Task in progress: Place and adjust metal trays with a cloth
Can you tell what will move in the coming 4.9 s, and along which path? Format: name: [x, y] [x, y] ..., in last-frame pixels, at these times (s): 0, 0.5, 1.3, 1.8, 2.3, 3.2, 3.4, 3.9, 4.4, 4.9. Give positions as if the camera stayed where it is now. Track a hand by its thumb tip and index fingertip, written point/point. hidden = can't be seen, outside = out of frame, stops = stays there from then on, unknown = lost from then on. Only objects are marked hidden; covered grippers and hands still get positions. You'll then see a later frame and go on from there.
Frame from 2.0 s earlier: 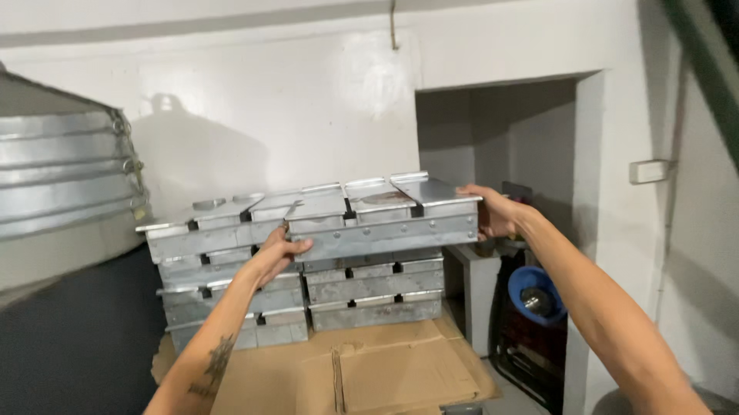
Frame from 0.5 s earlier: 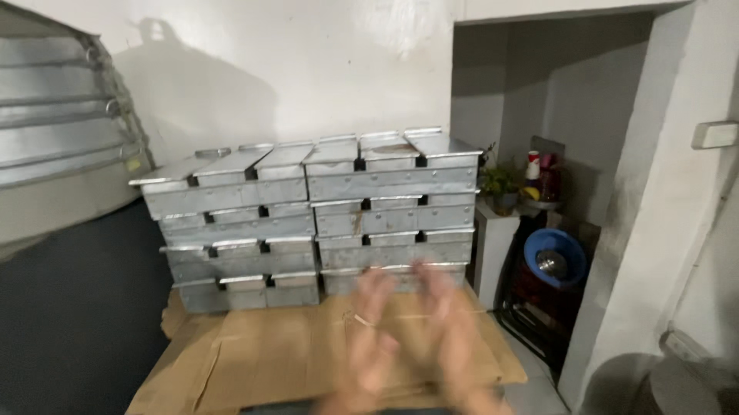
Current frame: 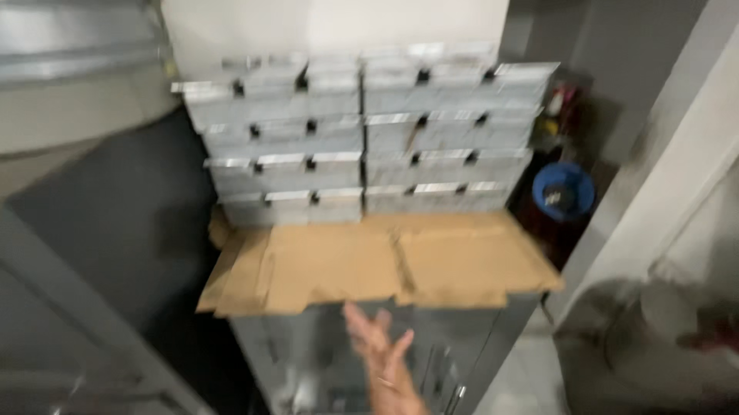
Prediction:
left hand: [376, 361]/[361, 324] outside outside outside outside outside outside outside outside outside
right hand: [386, 343]/[373, 304] outside outside outside outside outside outside outside outside outside

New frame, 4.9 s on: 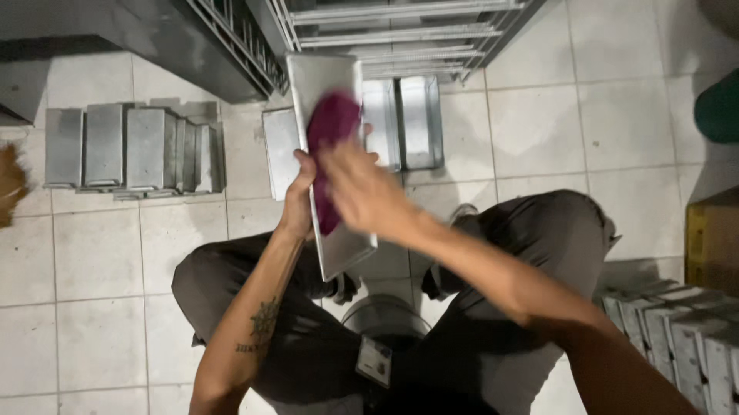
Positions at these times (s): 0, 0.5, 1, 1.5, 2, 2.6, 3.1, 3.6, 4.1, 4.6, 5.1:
flat metal pan lid: [333, 165] [330, 163] [259, 126] [294, 123] [315, 140] [368, 147] [364, 138] [346, 146] [342, 142] [339, 177] [347, 146]
magenta cloth: [330, 144] [334, 131] [367, 138] [365, 171] [354, 135] [305, 122] [335, 148] [366, 112] [345, 116] [378, 173] [342, 151]
left hand: [312, 157]/[358, 161] [285, 149]/[354, 149] [232, 126]/[260, 107] [302, 145]/[292, 137] [240, 143]/[264, 109] [301, 140]/[325, 142] [309, 160]/[325, 154] [307, 170]/[310, 136] [285, 164]/[294, 154] [294, 180]/[288, 176] [277, 139]/[279, 126]
right hand: [338, 192]/[326, 154] [334, 181]/[323, 160] [371, 159]/[367, 149] [350, 178]/[355, 178] [368, 189]/[353, 167] [316, 185]/[305, 156] [344, 160]/[335, 119] [377, 136]/[374, 97] [351, 148]/[344, 135] [371, 177]/[373, 166] [359, 187]/[347, 175]

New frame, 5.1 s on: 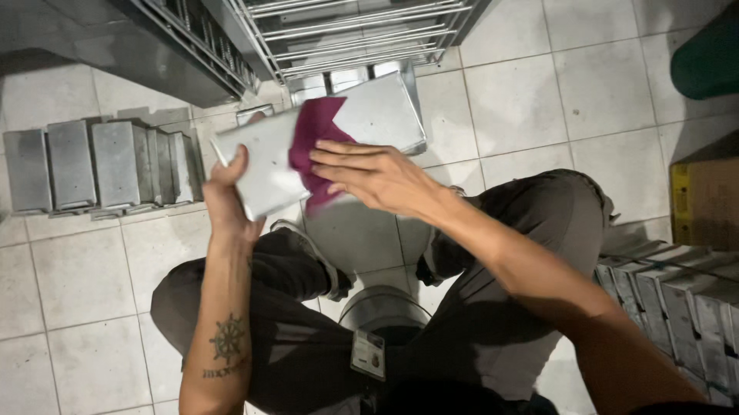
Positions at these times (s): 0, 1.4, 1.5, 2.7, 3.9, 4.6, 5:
flat metal pan lid: [320, 143] [288, 173] [315, 169] [327, 209] [327, 202] [329, 202] [324, 187]
magenta cloth: [320, 148] [384, 215] stops
left hand: [247, 143]/[249, 129] [239, 154]/[249, 141] [235, 145]/[254, 137] [312, 221]/[312, 215] [309, 217]/[312, 212] [313, 216]/[317, 214] [307, 197]/[306, 196]
right hand: [337, 185]/[324, 173] [357, 195]/[349, 174] [361, 195]/[352, 180] [349, 253]/[351, 239] [342, 248]/[345, 239] [351, 247]/[345, 238] [342, 229]/[342, 222]

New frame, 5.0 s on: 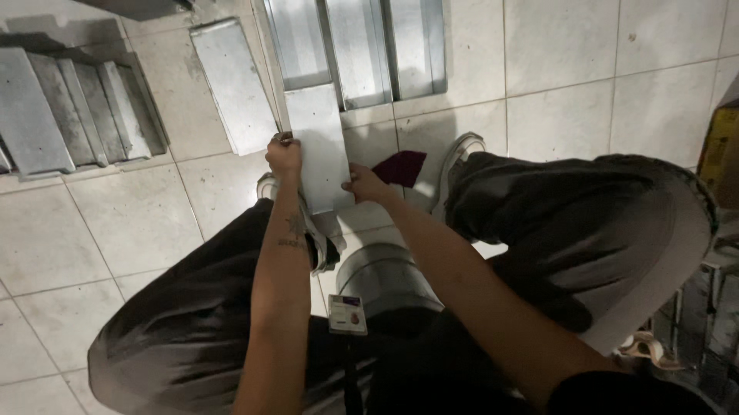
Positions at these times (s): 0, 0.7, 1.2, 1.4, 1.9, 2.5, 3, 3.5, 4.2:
flat metal pan lid: [319, 148] [310, 89] [307, 93] [312, 110] [301, 75] [302, 65] [301, 57] stops
flat metal pan lid: [234, 88] [234, 88] [234, 88] [234, 88] [234, 88] [234, 88] [234, 88] [218, 80] [118, 158]
magenta cloth: [400, 168] [400, 168] [400, 168] [400, 168] [400, 168] [400, 168] [356, 175] [292, 128] [296, 57]
left hand: [292, 145]/[291, 142] [293, 117]/[288, 116] [292, 122]/[290, 123] [293, 141]/[291, 138] [290, 116]/[285, 117] [278, 107]/[280, 112] [274, 109]/[218, 96] [263, 113]/[209, 82] [167, 88]/[185, 77]
right hand: [338, 186]/[336, 174] [333, 167]/[336, 169] [332, 158]/[337, 166] [334, 171]/[334, 180] [329, 136]/[331, 149] [326, 123]/[333, 127] [362, 186]/[362, 172] [296, 141]/[292, 123] [299, 58]/[308, 20]

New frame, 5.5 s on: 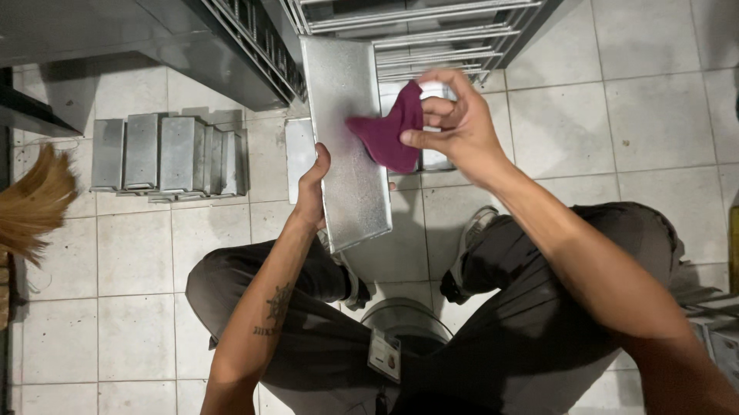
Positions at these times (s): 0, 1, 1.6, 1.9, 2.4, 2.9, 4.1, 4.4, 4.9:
flat metal pan lid: [348, 144] [348, 145] [350, 139] [357, 142] [357, 140] [374, 167] [290, 118] [288, 120] [393, 114]
magenta cloth: [390, 133] [411, 123] [460, 84] [348, 160] [341, 137] [363, 83] [331, 188] [341, 175] [412, 40]
left hand: [320, 150]/[377, 152] [325, 154]/[384, 150] [325, 152]/[384, 146] [315, 160]/[366, 155] [323, 167]/[365, 159] [348, 177]/[380, 175] [266, 157]/[326, 123] [261, 157]/[320, 119] [388, 196]/[368, 127]
right hand: [403, 141]/[415, 93] [423, 124]/[420, 114] [487, 66]/[476, 73] [368, 214]/[352, 201] [359, 184]/[344, 168] [384, 140]/[367, 119] [368, 217]/[359, 221] [378, 192]/[371, 199] [425, 120]/[417, 100]

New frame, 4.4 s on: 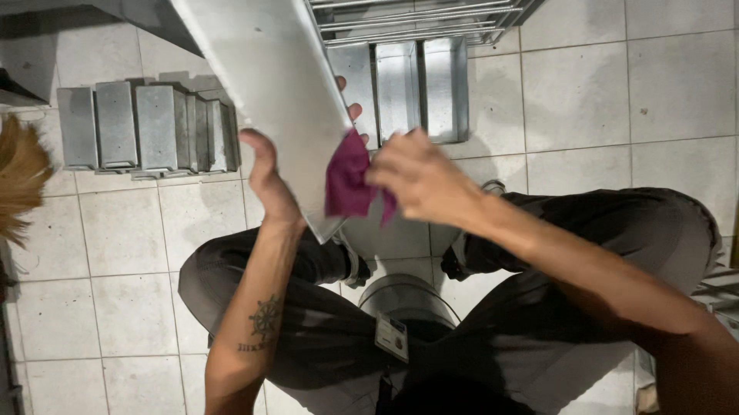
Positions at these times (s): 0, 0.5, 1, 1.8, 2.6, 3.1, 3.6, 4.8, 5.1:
flat metal pan lid: [281, 98] [406, 93] [399, 130] [363, 183] [375, 188] [337, 157] [361, 158] [313, 138] [294, 125]
magenta cloth: [351, 178] [449, 7] [464, 130] [347, 141] [357, 107] [355, 165] [363, 143] [356, 188] [363, 190]
left hand: [251, 144]/[317, 95] [400, 190]/[376, 107] [363, 148]/[325, 88] [298, 135]/[371, 122] [338, 137]/[368, 121] [280, 132]/[343, 104] [316, 151]/[354, 126] [265, 139]/[308, 92] [263, 149]/[284, 103]
right hand: [385, 181]/[377, 188] [444, 99]/[435, 75] [427, 107]/[436, 108] [365, 189]/[351, 168] [380, 131]/[364, 116] [368, 213]/[347, 204] [343, 165]/[349, 106] [345, 247]/[338, 179] [353, 244]/[344, 172]

